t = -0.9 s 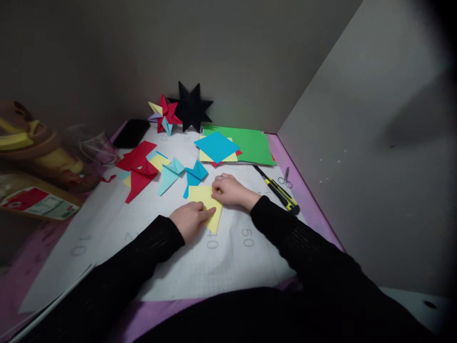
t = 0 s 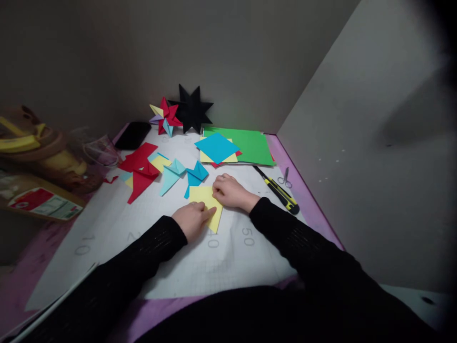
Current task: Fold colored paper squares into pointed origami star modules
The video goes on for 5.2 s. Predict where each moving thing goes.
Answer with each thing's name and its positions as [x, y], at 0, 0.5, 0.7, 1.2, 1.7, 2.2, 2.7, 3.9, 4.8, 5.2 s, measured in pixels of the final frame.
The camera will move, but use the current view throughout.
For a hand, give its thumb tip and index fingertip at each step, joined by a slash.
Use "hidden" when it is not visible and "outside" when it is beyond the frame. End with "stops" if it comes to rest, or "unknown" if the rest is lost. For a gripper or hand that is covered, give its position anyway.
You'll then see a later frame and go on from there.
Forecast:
left hand: [206, 217]/[215, 211] [208, 217]/[215, 210] [208, 218]/[215, 211] [207, 217]/[216, 210] [208, 217]/[216, 210] [207, 217]/[215, 209] [207, 216]/[215, 209] [197, 208]/[207, 200] [195, 206]/[200, 202] [204, 216]/[201, 212]
right hand: [217, 194]/[214, 193] [227, 220]/[218, 220] [223, 234]/[216, 237] [227, 223]/[218, 219] [231, 190]/[228, 186] [228, 215]/[222, 214] [230, 193]/[227, 189] [226, 217]/[218, 215] [226, 215]/[219, 213] [225, 228]/[219, 224]

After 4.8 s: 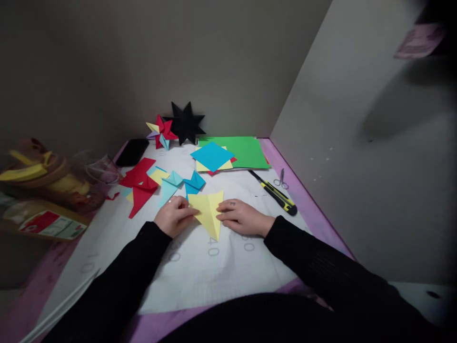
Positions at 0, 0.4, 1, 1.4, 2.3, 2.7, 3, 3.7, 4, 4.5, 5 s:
yellow folded paper triangle: [208, 211] [210, 214] [210, 214] [209, 217] [198, 217] stops
left hand: [193, 215]/[198, 211] [203, 224]/[201, 221] [200, 214]/[195, 217] [205, 232]/[202, 230] [197, 225]/[189, 232] [197, 225]/[190, 232] [196, 230]/[190, 232] [192, 220]/[187, 225] [192, 219]/[187, 225] [191, 218]/[187, 224] [191, 215]/[186, 220]
right hand: [224, 222]/[217, 220] [224, 234]/[218, 231] [225, 245]/[230, 237] [226, 243]/[226, 236] [219, 218]/[218, 220] [227, 211]/[222, 214] [221, 234]/[210, 232] [219, 236]/[206, 231] [219, 235]/[206, 232] [218, 237]/[204, 230] [216, 242]/[204, 230]

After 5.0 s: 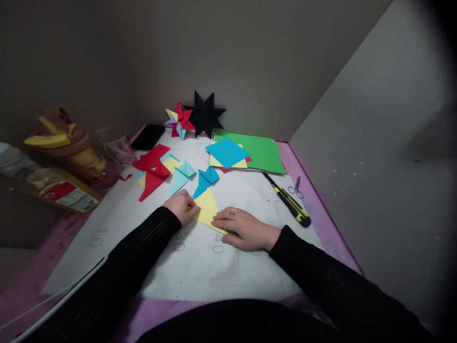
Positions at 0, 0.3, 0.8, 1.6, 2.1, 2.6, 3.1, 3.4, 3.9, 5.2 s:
left hand: [200, 207]/[193, 211] [200, 206]/[194, 209] [200, 205]/[194, 209] [200, 205]/[194, 207] [199, 217]/[211, 214] [197, 216]/[210, 214] [211, 217]/[212, 216] [212, 219]/[215, 215] [220, 223]/[220, 225] [219, 221]/[217, 223]
right hand: [223, 239]/[211, 225] [222, 242]/[212, 225] [223, 243]/[211, 225] [222, 244]/[211, 225] [222, 247]/[210, 224] [233, 231]/[216, 225] [237, 231]/[220, 228] [240, 233]/[226, 238] [239, 234]/[229, 241] [242, 232]/[228, 241]

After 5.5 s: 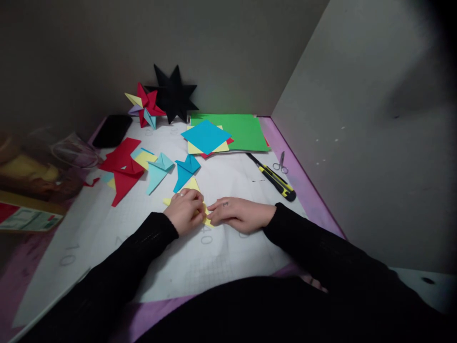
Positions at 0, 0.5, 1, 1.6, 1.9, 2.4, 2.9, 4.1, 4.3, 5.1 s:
left hand: [203, 214]/[202, 215] [203, 213]/[202, 215] [204, 213]/[202, 214] [203, 214]/[202, 214] [203, 214]/[202, 214] [204, 214]/[202, 214] [204, 214]/[201, 213] [203, 214]/[201, 206] [202, 212]/[197, 201] [181, 200]/[181, 201]
right hand: [226, 219]/[212, 228] [229, 222]/[214, 234] [229, 222]/[215, 232] [228, 224]/[212, 235] [229, 223]/[217, 236] [227, 226]/[212, 234] [228, 227]/[212, 235] [225, 226]/[216, 229] [218, 232]/[206, 233] [216, 238]/[205, 233]

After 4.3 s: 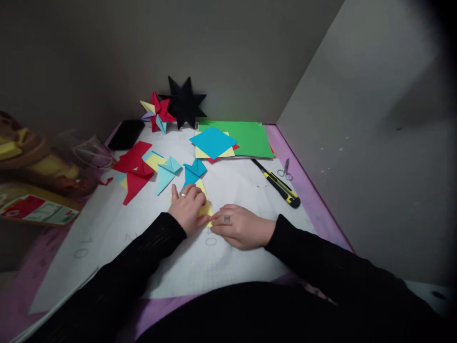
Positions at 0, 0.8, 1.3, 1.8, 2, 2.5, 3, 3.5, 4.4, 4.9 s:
left hand: [208, 214]/[203, 203] [188, 202]/[187, 202] [189, 200]/[187, 201] [190, 199]/[189, 199] [190, 198]/[189, 199] [197, 205]/[192, 183] [174, 196]/[161, 174] [194, 219]/[199, 215] [194, 214]/[199, 211] [195, 213]/[198, 208]
right hand: [223, 234]/[211, 234] [220, 240]/[210, 235] [220, 240]/[201, 223] [220, 240]/[201, 224] [219, 240]/[200, 224] [214, 251]/[200, 224] [215, 253]/[201, 224] [214, 250]/[200, 224] [210, 244]/[198, 210] unknown

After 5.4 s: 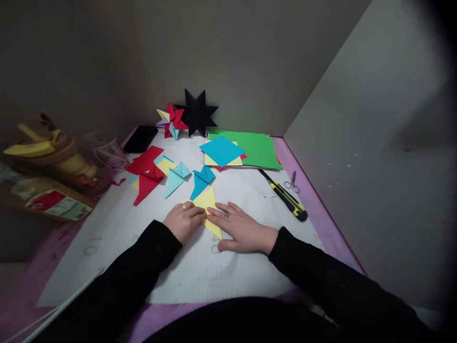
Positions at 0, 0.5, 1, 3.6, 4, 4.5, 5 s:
yellow folded paper triangle: [206, 207] [205, 207] [205, 208] [201, 213] [201, 211] [200, 212] [200, 217]
left hand: [202, 218]/[206, 215] [202, 217]/[208, 214] [210, 226]/[207, 216] [174, 297]/[184, 299] [202, 264]/[211, 230] [196, 254]/[201, 221] [201, 258]/[210, 228]

